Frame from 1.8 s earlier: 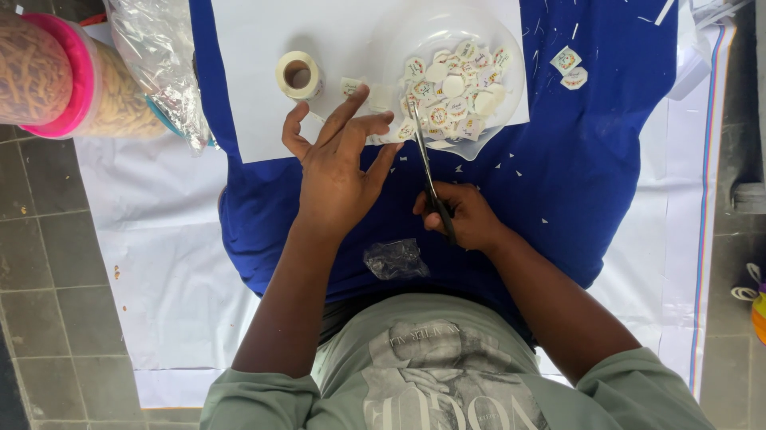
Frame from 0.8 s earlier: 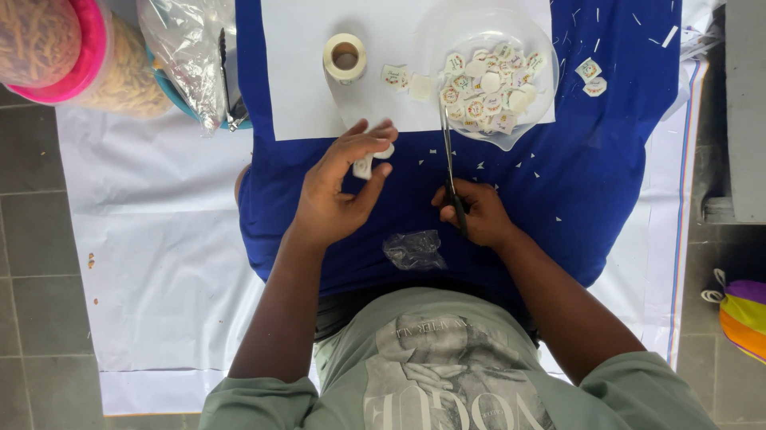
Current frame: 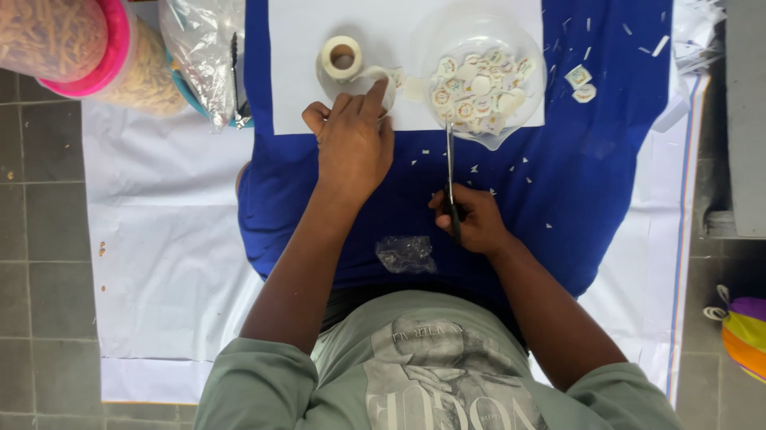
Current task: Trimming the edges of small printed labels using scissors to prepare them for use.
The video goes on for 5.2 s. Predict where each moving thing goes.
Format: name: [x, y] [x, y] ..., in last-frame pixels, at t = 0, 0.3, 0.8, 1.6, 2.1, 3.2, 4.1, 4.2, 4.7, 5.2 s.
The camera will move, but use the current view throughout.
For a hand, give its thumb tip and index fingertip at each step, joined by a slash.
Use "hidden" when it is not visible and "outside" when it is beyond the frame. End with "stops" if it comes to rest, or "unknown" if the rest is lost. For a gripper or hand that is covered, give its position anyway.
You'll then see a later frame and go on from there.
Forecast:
black-handled scissors: [450, 186] [463, 185] [452, 213] [458, 202] [465, 202] [476, 197] [483, 191] [485, 190] [500, 173] [499, 172]
roll of printed labels with loose strip: [342, 57] [348, 60] [361, 41] [355, 49] [359, 49] [358, 52] [360, 53] [361, 54] [358, 54] [352, 59]
left hand: [385, 120]/[383, 81] [371, 123]/[398, 113] [388, 112]/[402, 107] [414, 126]/[420, 115] [415, 123]/[420, 112] [447, 116]/[451, 103] [464, 119]/[469, 103] [465, 119]/[467, 97] [447, 120]/[452, 80] [439, 110]/[440, 90]
right hand: [434, 221]/[435, 208] [442, 217]/[437, 208] [459, 263]/[434, 249] [456, 248]/[446, 242] [460, 245]/[451, 241] [472, 243]/[463, 239] [480, 233]/[467, 229] [481, 232]/[467, 227] [493, 216]/[474, 219] [494, 214]/[475, 217]

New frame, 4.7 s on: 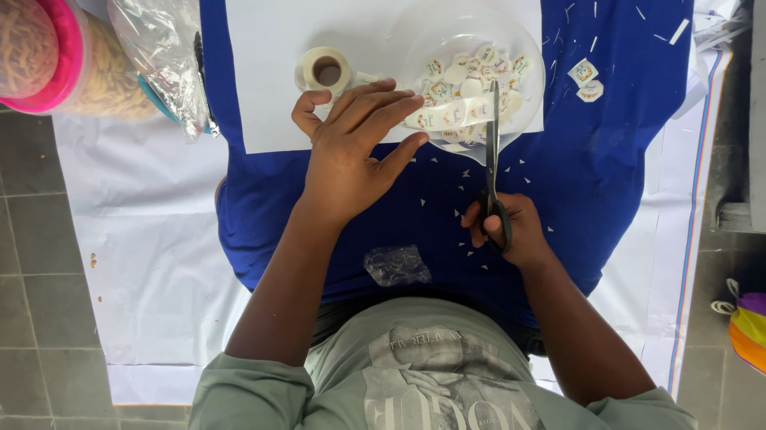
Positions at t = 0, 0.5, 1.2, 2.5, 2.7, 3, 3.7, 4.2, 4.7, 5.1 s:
black-handled scissors: [492, 174] [490, 174] [467, 192] [470, 190] [465, 192] [463, 193] [452, 204] stops
left hand: [429, 132]/[429, 93] [421, 119]/[419, 100] [407, 114]/[394, 94] [412, 139]/[405, 121] [421, 147]/[411, 118] [426, 145]/[423, 120] [421, 143]/[421, 122] [405, 128]/[410, 118] [406, 119]/[421, 105] [413, 127]/[425, 113]
right hand: [487, 220]/[467, 222] [487, 220]/[468, 221] [463, 243]/[448, 229] [465, 238]/[450, 226] [461, 239]/[448, 228] [458, 238]/[447, 227] [442, 232]/[444, 229] [440, 233]/[441, 229] [450, 242]/[444, 232] [451, 243]/[445, 233]

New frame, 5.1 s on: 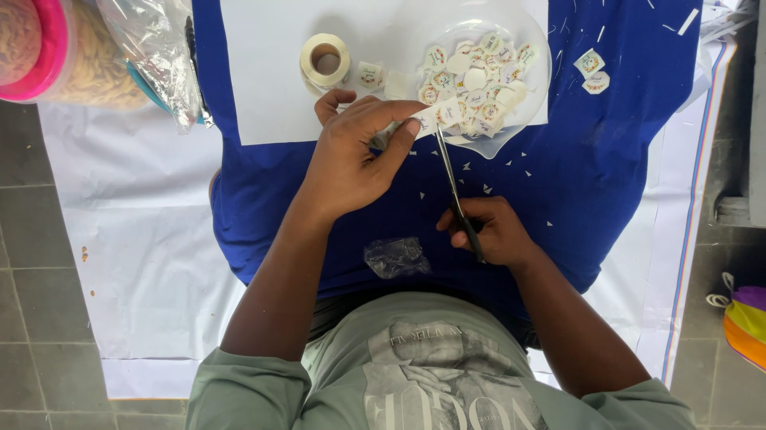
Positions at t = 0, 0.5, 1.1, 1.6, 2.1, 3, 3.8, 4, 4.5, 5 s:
black-handled scissors: [455, 198] [455, 197] [457, 197] [460, 197] [461, 190] [467, 181] [468, 182] [468, 182] [451, 195] [442, 198]
left hand: [413, 122]/[425, 107] [414, 128]/[429, 116] [416, 129]/[431, 114] [422, 137]/[434, 122] [421, 156]/[424, 108] [384, 127]/[394, 110] [386, 122]/[395, 107] [384, 118]/[393, 104] [379, 112]/[383, 99] [392, 127]/[396, 122]
right hand: [450, 240]/[444, 229] [451, 238]/[444, 230] [450, 237]/[446, 229] [456, 238]/[448, 229] [454, 229]/[447, 225] [457, 217]/[449, 218] [456, 217]/[449, 218] [456, 216]/[449, 218] [449, 237]/[442, 229] [438, 241]/[436, 231]

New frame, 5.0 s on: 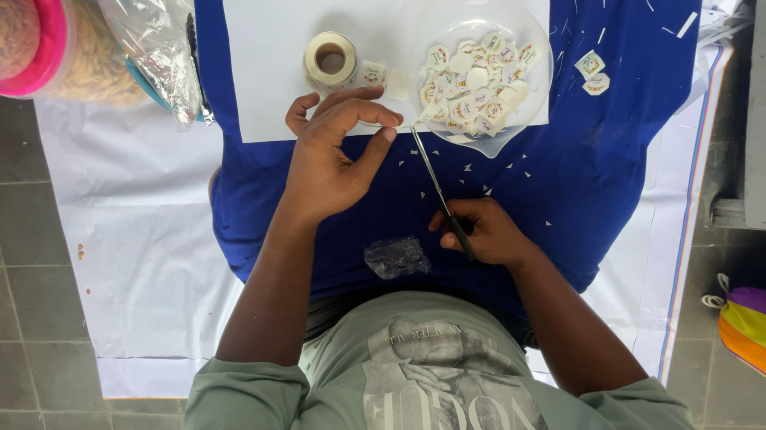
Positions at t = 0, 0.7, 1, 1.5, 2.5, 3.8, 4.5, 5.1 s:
left hand: [392, 126]/[396, 122] [397, 136]/[402, 121] [396, 135]/[401, 121] [393, 134]/[400, 124] [394, 129]/[398, 121] [395, 116]/[402, 103] [402, 125]/[411, 114] [407, 128]/[420, 120]

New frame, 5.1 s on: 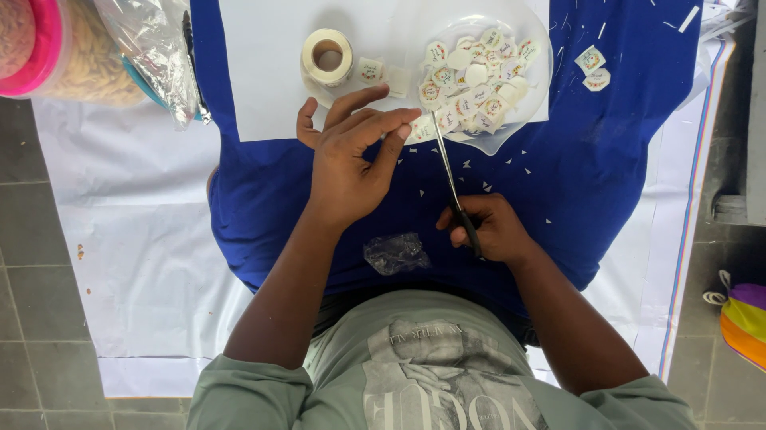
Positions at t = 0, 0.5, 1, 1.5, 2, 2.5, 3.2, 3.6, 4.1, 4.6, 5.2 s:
black-handled scissors: [451, 192] [454, 192] [498, 181] [565, 184] [593, 154] [587, 160] [534, 183] [529, 188] [530, 187] [536, 181] [499, 191]
small printed label: hidden hidden hidden hidden hidden [505, 77] [509, 110] [509, 117] [511, 118] [514, 108] [485, 102]
left hand: [406, 128]/[419, 119] [409, 126]/[421, 119] [351, 110]/[363, 102] [389, 135]/[377, 110] [465, 109]/[480, 99] [480, 93]/[489, 87] [495, 120]/[494, 123] [494, 128]/[490, 133] [495, 131]/[495, 133] [500, 120]/[501, 119] [491, 130]/[494, 126]
right hand: [451, 241]/[443, 227] [444, 235]/[445, 225] [464, 213]/[465, 202] [531, 197]/[509, 195] [541, 164]/[548, 170] [531, 175]/[540, 179] [526, 247]/[509, 217] [522, 249]/[510, 224] [524, 248]/[512, 226] [519, 233]/[513, 219] [475, 258]/[466, 225]

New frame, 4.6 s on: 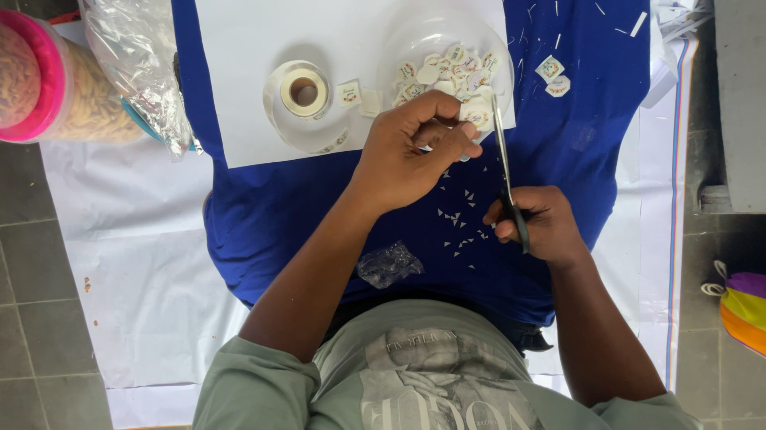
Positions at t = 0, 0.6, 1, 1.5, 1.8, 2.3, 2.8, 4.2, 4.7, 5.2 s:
black-handled scissors: [507, 183] [473, 195] [470, 191] [500, 178] [538, 141] [553, 147] [486, 182] [465, 203] [466, 202] [466, 209]
small printed label: [474, 117] [447, 114] [441, 115] [441, 138] [452, 187] [464, 187] [417, 144] [421, 140] [424, 140] [406, 145]
left hand: [463, 129]/[463, 128] [454, 138]/[457, 134] [448, 138]/[451, 137] [450, 150]/[448, 152] [446, 197]/[440, 195] [448, 201]/[448, 192] [412, 152]/[409, 147] [417, 147]/[410, 144] [420, 147]/[411, 142] [390, 140]/[394, 132]
right hand: [496, 233]/[491, 221] [456, 259]/[447, 230] [453, 255]/[449, 232] [466, 233]/[462, 218] [475, 199]/[479, 190] [470, 188]/[477, 190] [454, 247]/[458, 220] [461, 268]/[460, 247] [462, 263]/[462, 247] [474, 275]/[461, 251]

